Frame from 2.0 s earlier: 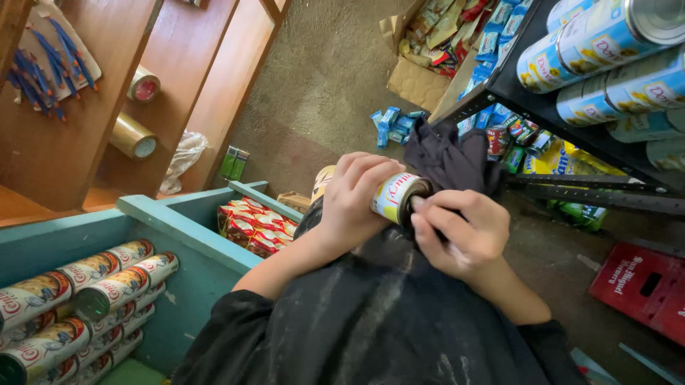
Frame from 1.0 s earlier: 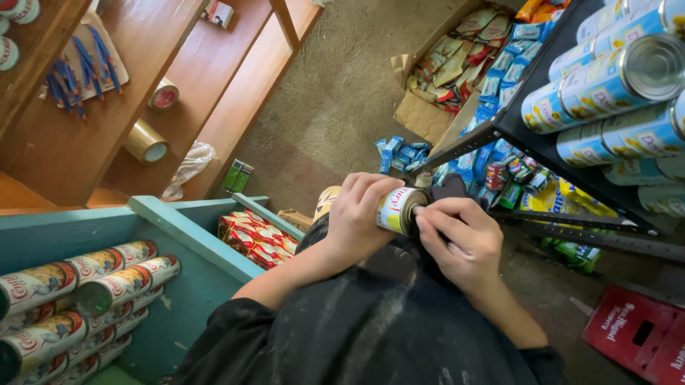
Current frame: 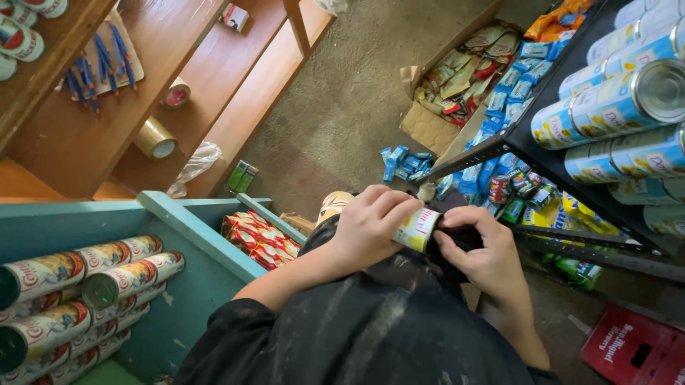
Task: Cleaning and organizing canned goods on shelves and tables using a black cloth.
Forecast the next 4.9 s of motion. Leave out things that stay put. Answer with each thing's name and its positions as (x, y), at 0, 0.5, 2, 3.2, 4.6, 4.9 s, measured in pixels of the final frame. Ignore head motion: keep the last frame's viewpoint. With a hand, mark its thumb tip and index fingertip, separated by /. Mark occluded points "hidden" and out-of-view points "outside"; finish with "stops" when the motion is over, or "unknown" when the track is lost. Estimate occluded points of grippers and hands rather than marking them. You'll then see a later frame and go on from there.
small white and yellow can: (415, 228) (409, 213) (412, 221) (383, 185) (399, 212) (399, 213)
black cloth: (455, 237) (449, 224) (450, 217) (457, 222) (430, 211) (433, 212)
left hand: (407, 225)/(421, 201) (400, 216)/(413, 188) (419, 258)/(428, 197) (394, 215)/(381, 172) (392, 206)/(397, 186) (393, 213)/(397, 188)
right hand: (437, 237)/(446, 226) (429, 215)/(443, 221) (465, 240)/(470, 220) (540, 211)/(505, 215) (425, 221)/(425, 211) (424, 221)/(423, 212)

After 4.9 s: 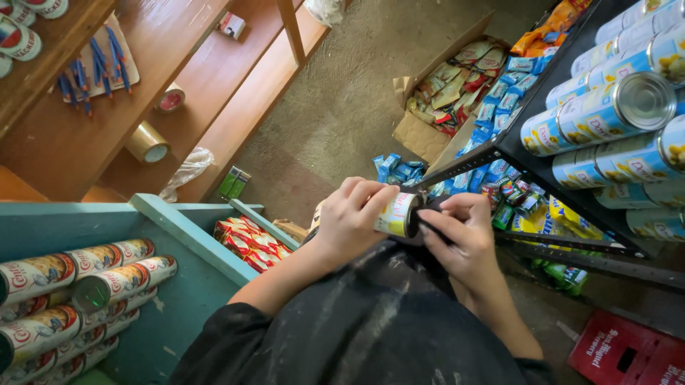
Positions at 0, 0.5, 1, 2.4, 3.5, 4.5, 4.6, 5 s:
small white and yellow can: (397, 214) (391, 219) (393, 218) (393, 223) (388, 222) (348, 188) (347, 190) (356, 192)
black cloth: (430, 214) (419, 217) (421, 213) (416, 210) (416, 220) (366, 174) (364, 169) (380, 191)
left hand: (391, 214)/(396, 189) (387, 219)/(393, 195) (388, 220)/(393, 192) (391, 232)/(396, 198) (384, 228)/(392, 198) (339, 200)/(344, 168) (338, 201)/(343, 168) (347, 204)/(356, 170)
right hand: (422, 223)/(421, 213) (414, 242)/(414, 231) (417, 232)/(417, 224) (414, 238)/(414, 227) (407, 227)/(410, 216) (368, 184)/(363, 175) (366, 186)/(361, 178) (376, 193)/(375, 183)

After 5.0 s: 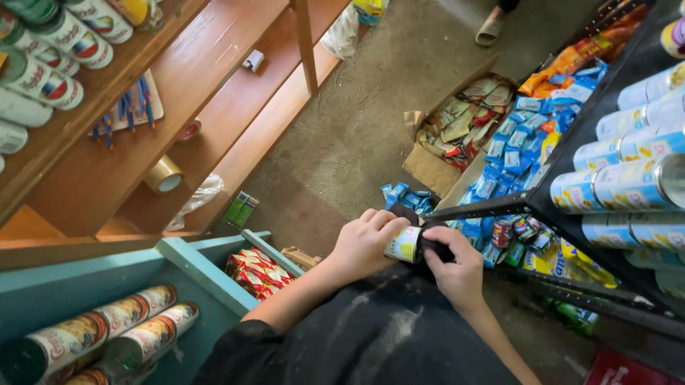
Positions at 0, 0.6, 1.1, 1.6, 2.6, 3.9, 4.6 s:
small white and yellow can: (402, 244) (411, 236) (387, 228) (374, 225) (362, 229) (358, 229) (369, 236)
black cloth: (428, 244) (438, 236) (412, 231) (400, 232) (385, 231) (381, 231) (395, 230)
left hand: (392, 255)/(404, 223) (403, 249)/(412, 217) (381, 240)/(388, 207) (371, 233)/(375, 203) (360, 241)/(363, 209) (355, 246)/(359, 209) (363, 253)/(370, 215)
right hand: (424, 246)/(424, 237) (433, 248)/(434, 226) (411, 233)/(409, 217) (398, 247)/(397, 226) (387, 242)/(383, 228) (383, 231)/(377, 220) (393, 235)/(389, 222)

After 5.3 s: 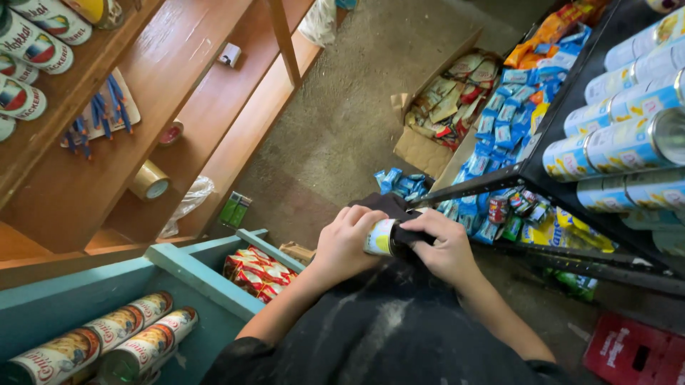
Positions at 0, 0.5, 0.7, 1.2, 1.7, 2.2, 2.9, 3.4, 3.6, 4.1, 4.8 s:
right hand: (405, 238)/(401, 226) (412, 230)/(409, 220) (407, 237)/(405, 222) (407, 238)/(402, 227) (410, 234)/(407, 224) (413, 242)/(408, 232) (417, 243)/(409, 237) (416, 249)/(405, 245) (423, 250)/(406, 245) (418, 249)/(402, 243) (414, 252)/(400, 246)

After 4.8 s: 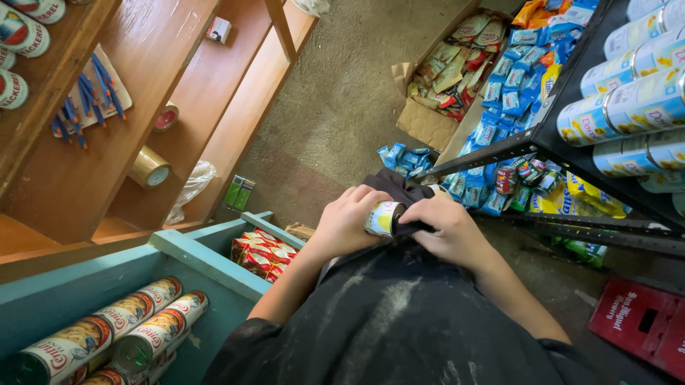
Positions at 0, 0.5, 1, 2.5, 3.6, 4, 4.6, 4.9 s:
left hand: (378, 241)/(388, 198) (376, 240)/(386, 201) (381, 233)/(383, 191) (367, 224)/(376, 188) (371, 229)/(378, 193) (366, 227)/(374, 191) (369, 228)/(378, 195) (372, 229)/(381, 194)
right hand: (414, 228)/(399, 222) (410, 229)/(399, 227) (403, 224)/(397, 212) (397, 224)/(394, 210) (400, 225)/(396, 211) stops

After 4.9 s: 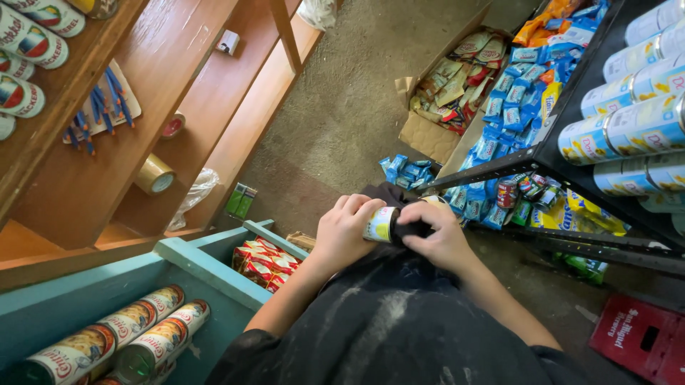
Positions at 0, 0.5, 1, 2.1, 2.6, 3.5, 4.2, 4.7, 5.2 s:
right hand: (400, 240)/(400, 224) (403, 230)/(400, 216) (403, 232)/(400, 217) (402, 234)/(400, 220) (406, 238)/(402, 224) (404, 225)/(396, 213) (400, 223)/(396, 210) (405, 224)/(397, 212) (404, 230)/(395, 221)

